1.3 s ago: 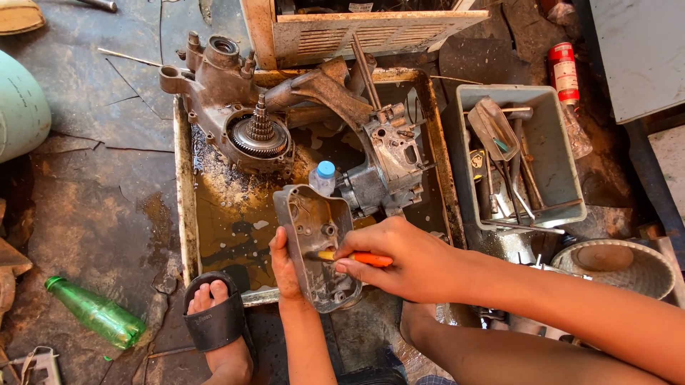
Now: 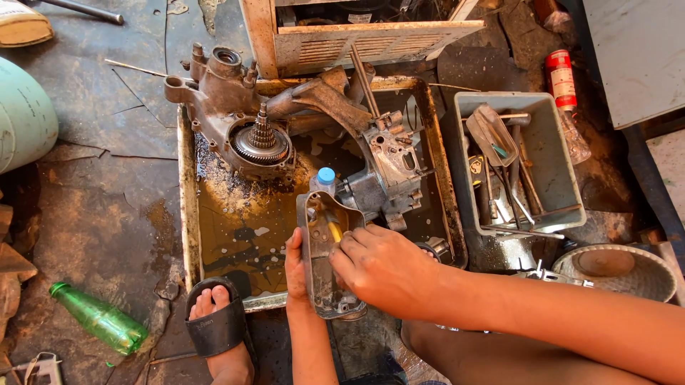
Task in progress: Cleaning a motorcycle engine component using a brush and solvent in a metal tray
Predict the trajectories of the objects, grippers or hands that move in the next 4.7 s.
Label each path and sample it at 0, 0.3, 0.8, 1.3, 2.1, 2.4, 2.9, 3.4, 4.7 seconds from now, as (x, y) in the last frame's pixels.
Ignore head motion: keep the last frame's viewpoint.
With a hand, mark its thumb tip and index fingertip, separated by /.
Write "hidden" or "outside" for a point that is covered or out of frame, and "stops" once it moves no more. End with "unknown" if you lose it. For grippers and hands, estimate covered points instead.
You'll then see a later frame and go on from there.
small brush with orange handle: (336, 233) (333, 229) (333, 228) (348, 225) (367, 238) (375, 251) (376, 253) (378, 253) (367, 252)
left hand: (297, 229)/(326, 221) (301, 228)/(330, 221) (292, 232)/(326, 221) (301, 238)/(327, 220) (307, 224)/(333, 224) (309, 219)/(334, 219) (303, 219)/(332, 220) (296, 232)/(325, 222) (330, 274)/(308, 225)
right hand: (334, 264)/(336, 249) (338, 265)/(339, 249) (340, 273)/(338, 246) (352, 256)/(356, 252) (362, 247)/(364, 242) (369, 255)/(370, 259) (373, 261)/(372, 261) (360, 268)/(363, 265) (346, 255)/(350, 257)

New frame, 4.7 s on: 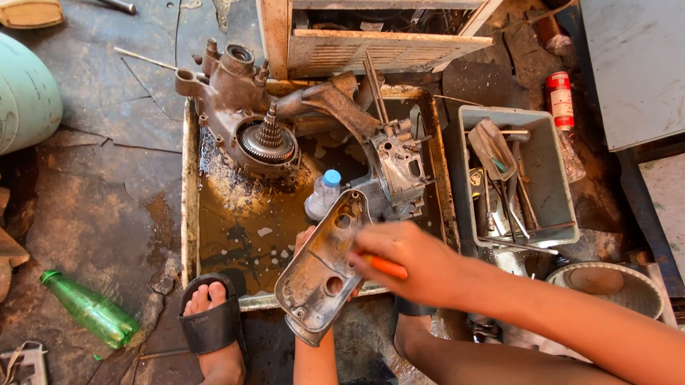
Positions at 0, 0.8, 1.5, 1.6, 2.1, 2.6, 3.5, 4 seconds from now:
grey metal engine housing cover: (323, 265) (339, 259) (353, 251) (349, 249) (345, 255) (343, 257) (348, 258) (350, 258)
small brush with orange handle: (375, 261) (375, 257) (368, 234) (363, 262) (358, 255) (349, 245) (372, 305) (375, 290)
left hand: (333, 280)/(313, 230) (313, 252)/(327, 224) (304, 229)/(349, 210) (304, 227)/(351, 210) (314, 223)/(361, 218) (318, 226)/(356, 221) (325, 241)/(361, 236) (323, 236)/(359, 224)
right hand: (354, 263)/(357, 265) (350, 256)/(356, 252) (367, 252)/(361, 245) (362, 276)/(360, 268) (362, 284)/(373, 285) (359, 287)/(375, 288) (364, 312)/(374, 311) (363, 296)/(380, 295)

